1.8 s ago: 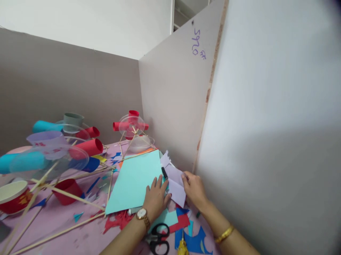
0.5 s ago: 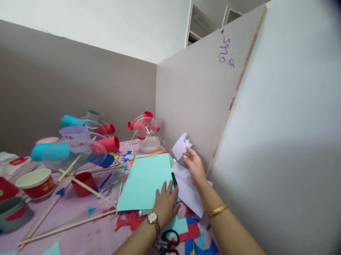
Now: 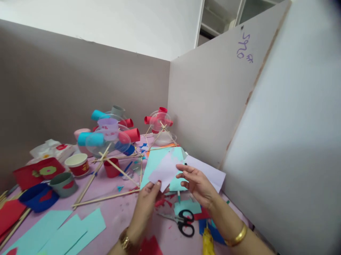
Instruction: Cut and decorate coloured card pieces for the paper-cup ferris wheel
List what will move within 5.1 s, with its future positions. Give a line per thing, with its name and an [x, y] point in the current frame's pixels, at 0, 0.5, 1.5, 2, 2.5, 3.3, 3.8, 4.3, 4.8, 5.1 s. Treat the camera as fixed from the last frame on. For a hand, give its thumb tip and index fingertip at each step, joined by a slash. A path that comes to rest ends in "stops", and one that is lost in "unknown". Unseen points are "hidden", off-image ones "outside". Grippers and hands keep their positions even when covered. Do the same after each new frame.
small lilac card piece: [166, 171] [131, 238] outside outside outside outside outside outside outside outside
left hand: [163, 182]/[167, 182] [123, 237]/[131, 238] outside outside outside outside/[115, 254] outside outside/[113, 246] outside outside/[116, 249]
right hand: [183, 173]/[180, 168] [141, 223]/[147, 227] [129, 251]/[137, 245] outside outside [129, 254]/[132, 251] outside outside/[128, 252] outside/[130, 243] outside/[137, 224]

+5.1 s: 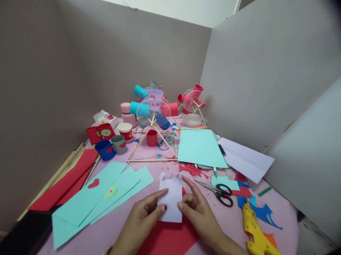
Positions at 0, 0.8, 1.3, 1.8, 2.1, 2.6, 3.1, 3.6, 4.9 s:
small lilac card piece: [170, 198] [173, 196] [168, 205] [169, 212] [170, 214] [170, 215] [168, 221] [163, 234] [169, 203]
left hand: [166, 205]/[168, 191] [163, 210]/[167, 195] [167, 203]/[162, 186] [170, 206]/[164, 187] [171, 205]/[165, 188] [171, 205]/[165, 189] [167, 203]/[167, 204] [166, 202]/[163, 217] [169, 210]/[164, 192]
right hand: [179, 202]/[182, 178] [181, 208]/[175, 206] [175, 204]/[174, 207] [175, 203]/[177, 210] [175, 203]/[182, 213] [178, 197]/[179, 213] [171, 210]/[181, 222] [167, 217]/[178, 229] [178, 198]/[182, 206]

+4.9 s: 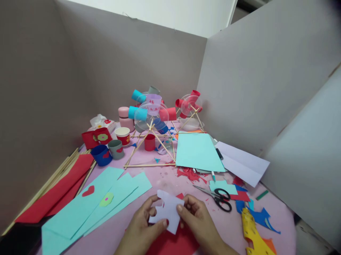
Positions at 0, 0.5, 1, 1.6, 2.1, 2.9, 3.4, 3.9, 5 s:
small lilac card piece: [167, 210] [172, 213] [171, 208] [167, 202] [163, 198] [157, 192] [159, 199] [165, 198] [160, 211]
black-handled scissors: [216, 197] [216, 197] [216, 197] [216, 197] [214, 192] [212, 193] [178, 199] [184, 196] [178, 204]
left hand: [168, 217]/[162, 199] [169, 211]/[166, 197] [171, 212]/[172, 219] [174, 216]/[174, 215] unknown
right hand: [177, 204]/[182, 213] [177, 207]/[181, 216] [179, 201]/[178, 212] [174, 208]/[171, 200] [218, 186]/[210, 179] [206, 195]/[205, 183] [166, 205]/[174, 192] [174, 202]/[180, 190] [168, 213]/[174, 199]

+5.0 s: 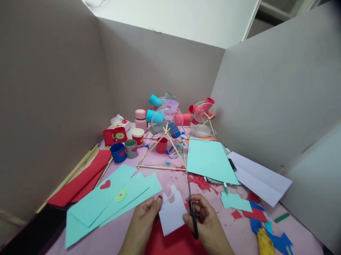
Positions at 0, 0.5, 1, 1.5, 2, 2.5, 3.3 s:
small lilac card piece: [173, 212] [173, 208] [158, 195] [155, 195] [160, 201] [160, 201] [163, 198]
black-handled scissors: [191, 209] [193, 207] [193, 209] [176, 223] [177, 221] [177, 220] [179, 218]
left hand: [164, 195]/[166, 211] [183, 215]/[183, 217] [170, 200]/[170, 207] [166, 202]/[167, 214] [172, 206]/[171, 204] [172, 206]/[171, 203] [172, 205]/[173, 210]
right hand: [181, 217]/[186, 203] [181, 214]/[188, 201] [186, 214]/[186, 207] [167, 243]/[165, 228] [169, 238]/[166, 226] [170, 239]/[167, 227] [170, 239]/[173, 230]

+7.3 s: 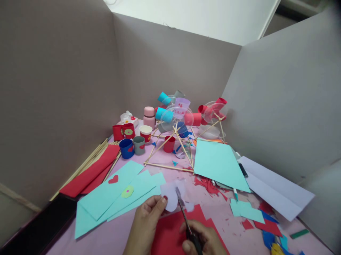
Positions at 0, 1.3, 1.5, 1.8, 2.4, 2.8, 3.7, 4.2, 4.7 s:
small lilac card piece: [172, 196] [174, 203] [174, 204] [175, 206] [176, 208] [181, 212] [186, 210] [187, 212] [186, 217]
black-handled scissors: hidden hidden [190, 226] [192, 226] [194, 226] [198, 218] [210, 212] [207, 216] [203, 219]
jagged lilac card offcut: hidden hidden hidden [191, 209] [190, 199] stops
left hand: [170, 198]/[167, 208] [172, 200]/[172, 212] [172, 201]/[172, 214] [174, 203]/[173, 216] [174, 205]/[173, 218] [180, 209]/[179, 222] [188, 219]/[188, 237] [189, 220]/[189, 238] [192, 221]/[188, 233]

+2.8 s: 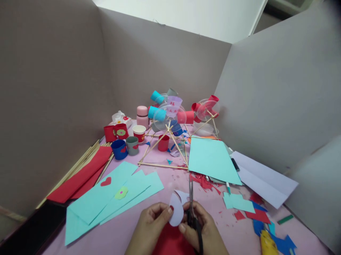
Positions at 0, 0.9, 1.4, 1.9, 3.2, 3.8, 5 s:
small lilac card piece: [176, 210] [181, 207] [182, 209] [180, 214] [168, 203] stops
black-handled scissors: [192, 215] [203, 208] [201, 211] [197, 215] [183, 222] stops
left hand: [174, 207]/[174, 219] [183, 216]/[183, 234] [183, 217]/[184, 234] [186, 217]/[182, 230] [175, 205]/[177, 208] [175, 206]/[176, 213] [175, 206]/[176, 215]
right hand: [179, 225]/[182, 210] [188, 213]/[192, 201] [187, 216]/[191, 202] [182, 223]/[186, 207] [170, 248]/[171, 226] [173, 247]/[172, 225] [174, 250]/[171, 226]

